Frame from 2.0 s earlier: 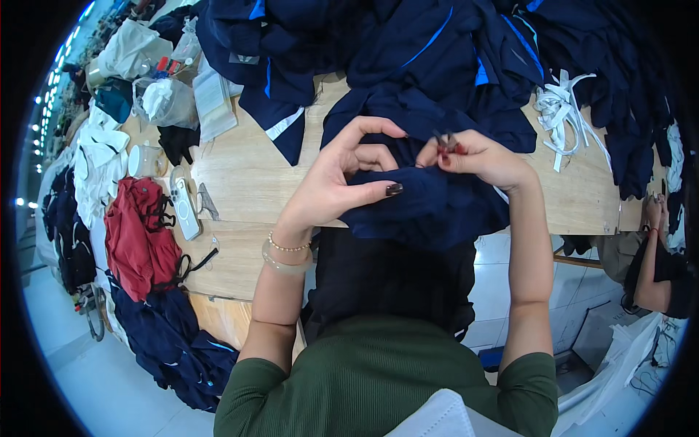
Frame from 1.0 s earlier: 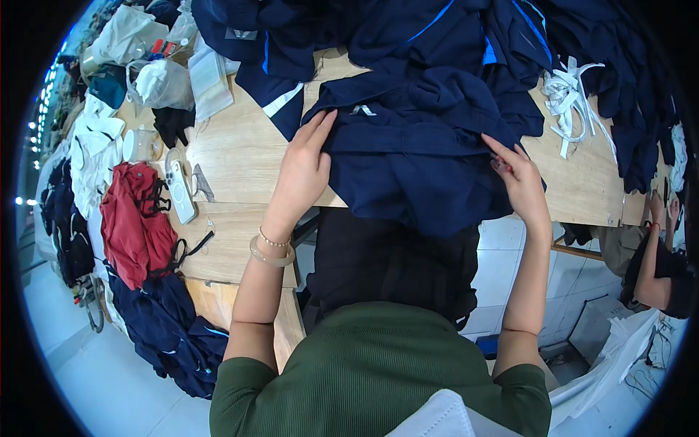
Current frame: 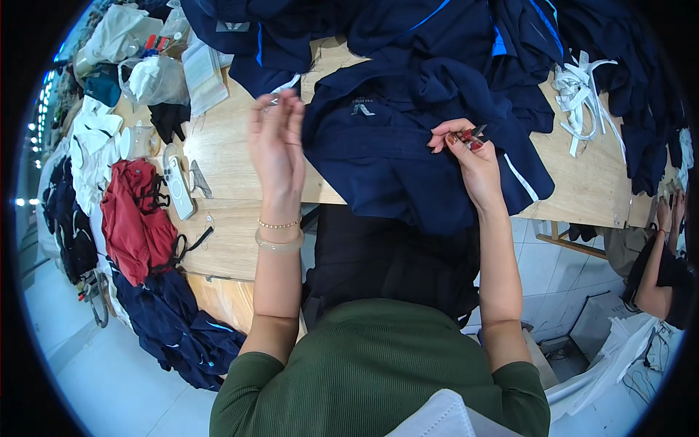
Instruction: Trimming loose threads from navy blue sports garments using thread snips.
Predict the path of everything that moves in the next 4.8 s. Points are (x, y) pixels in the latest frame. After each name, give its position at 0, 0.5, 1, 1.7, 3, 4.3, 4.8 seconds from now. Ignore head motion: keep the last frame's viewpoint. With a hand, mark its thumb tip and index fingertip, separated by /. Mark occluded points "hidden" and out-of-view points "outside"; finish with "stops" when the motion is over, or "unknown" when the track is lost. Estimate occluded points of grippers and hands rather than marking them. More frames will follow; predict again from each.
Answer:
red-handled thread snips: (471, 137) (467, 135) (469, 135) (467, 133) (443, 141) (442, 130) (445, 139)
left hand: (272, 99)/(274, 96) (403, 144)/(390, 143) (383, 132)/(376, 123) (390, 154)/(391, 142) (390, 139)/(390, 138) (343, 107)/(350, 107) (359, 125)/(362, 125)
right hand: (449, 136)/(435, 133) (445, 135)/(431, 133) (448, 134)/(434, 132) (445, 132)/(433, 128) (443, 146)/(453, 142) (442, 135)/(451, 131) (443, 147)/(452, 139)

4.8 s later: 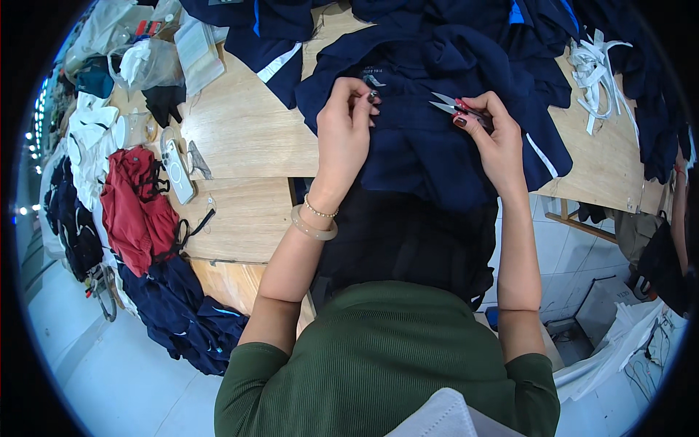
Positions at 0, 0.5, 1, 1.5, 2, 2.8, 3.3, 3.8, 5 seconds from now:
red-handled thread snips: (460, 108) (451, 123) (456, 123) (447, 127) (448, 127) (445, 122) (448, 122) (440, 115) (444, 113)
left hand: (366, 94)/(369, 93) (402, 129)/(399, 111) (397, 117)/(401, 106) (396, 117)/(396, 106) (402, 114)/(402, 112) (355, 90)/(359, 82) (397, 129)/(393, 119) (388, 117)/(398, 117) (393, 120)/(398, 120)
right hand: (458, 116)/(466, 109) (447, 132)/(457, 120) (451, 131)/(466, 117) (445, 135)/(460, 126) (445, 135)/(458, 126) (445, 130)/(458, 121) (446, 130)/(460, 119) (440, 122)/(451, 111) (439, 127)/(456, 112)

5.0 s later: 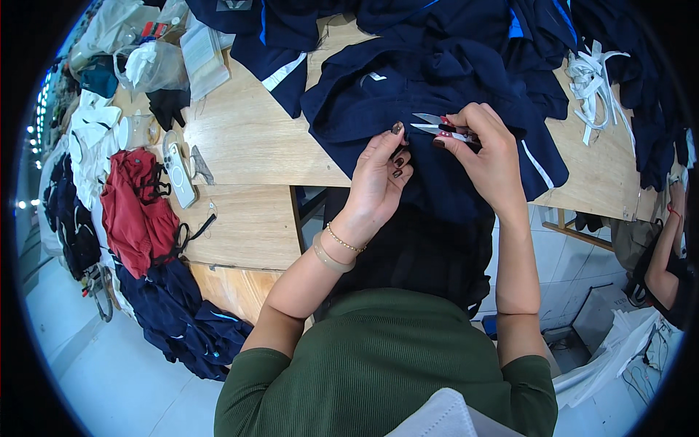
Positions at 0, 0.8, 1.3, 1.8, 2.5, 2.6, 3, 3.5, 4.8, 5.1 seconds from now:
red-handled thread snips: (444, 126) (444, 128) (444, 127) (438, 126) (438, 120) (437, 121) (433, 128) (448, 119) (457, 100) (461, 99)
left hand: (395, 131)/(399, 131) (394, 129)/(396, 135) (394, 129)/(396, 137) (396, 129)/(398, 138) (392, 122)/(398, 109) (399, 125)/(402, 113) (402, 126)/(403, 115) (387, 115)/(392, 114) (396, 137)/(393, 132) (352, 155)/(352, 155)
right hand: (439, 139)/(456, 125) (438, 141)/(453, 125) (439, 141)/(454, 125) (434, 139)/(449, 122) (434, 132)/(448, 117) (432, 133)/(445, 118) (429, 139)/(441, 122) (449, 122)/(451, 112) (453, 108)/(459, 94) (457, 107)/(462, 93)

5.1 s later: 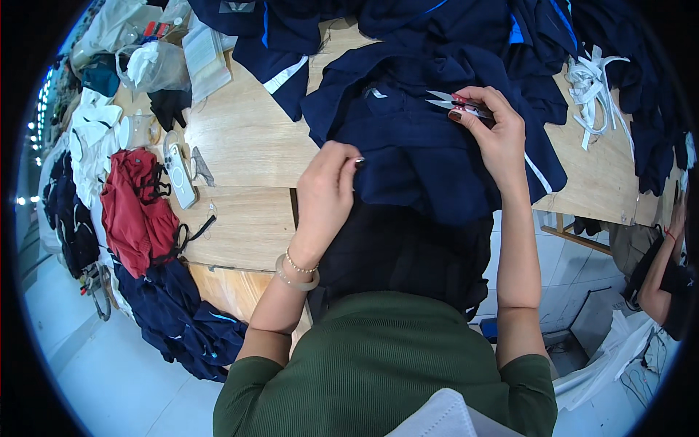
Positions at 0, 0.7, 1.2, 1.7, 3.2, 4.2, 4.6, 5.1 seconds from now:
red-handled thread snips: (459, 104) (456, 103) (455, 120) (437, 124) (446, 130) (450, 120) stops
left hand: (351, 159)/(350, 159) (398, 148)/(398, 131) (393, 126)/(397, 123) (395, 122)/(397, 118) (401, 135)/(404, 130) (396, 138)/(403, 138) stops
right hand: (455, 112)/(460, 98) (454, 112)/(460, 97) (454, 127)/(458, 113) (439, 130)/(444, 119) (449, 136)/(452, 123) (448, 133)/(452, 114) stops

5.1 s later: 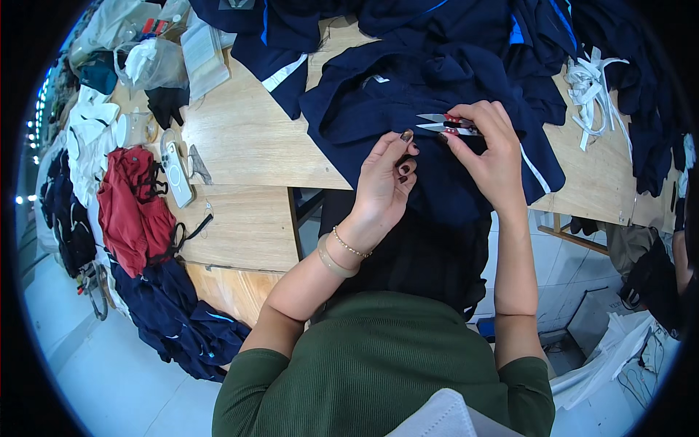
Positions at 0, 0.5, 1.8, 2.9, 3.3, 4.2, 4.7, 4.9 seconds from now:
red-handled thread snips: (450, 123) (449, 127) (450, 124) (483, 102) stops
left hand: (402, 137)/(406, 134) (403, 139)/(404, 135) (403, 139)/(404, 137) (386, 107)/(385, 102) (407, 115)/(400, 101) (414, 114)/(412, 113) (357, 87)/(359, 79) (419, 120)/(417, 111)
right hand: (449, 136)/(455, 118) (449, 136)/(455, 119) (449, 133)/(457, 118) (487, 99)/(482, 87) stops

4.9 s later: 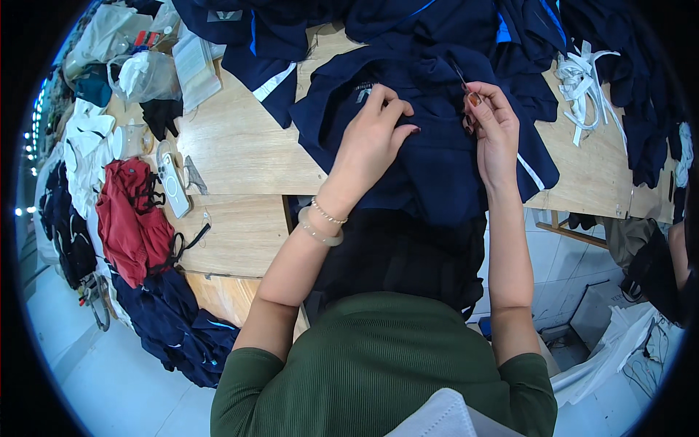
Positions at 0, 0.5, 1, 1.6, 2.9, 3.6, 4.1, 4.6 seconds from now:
red-handled thread snips: (470, 98) (468, 99) (461, 105) (437, 118) (443, 119) (465, 114) (442, 122) (422, 119)
left hand: (408, 124)/(405, 114) (400, 132)/(396, 128) (396, 116)/(396, 115) (400, 112)/(395, 115) (386, 106)/(386, 106) (402, 114)/(400, 109) (386, 107)/(388, 107) (387, 105)/(388, 109)
right hand: (472, 96)/(466, 86) (470, 96)/(464, 86) (459, 108)/(461, 95) (439, 123)/(443, 115) (440, 124)/(446, 118) (462, 121)/(466, 108) (445, 127)/(447, 114) (426, 124)/(427, 113)

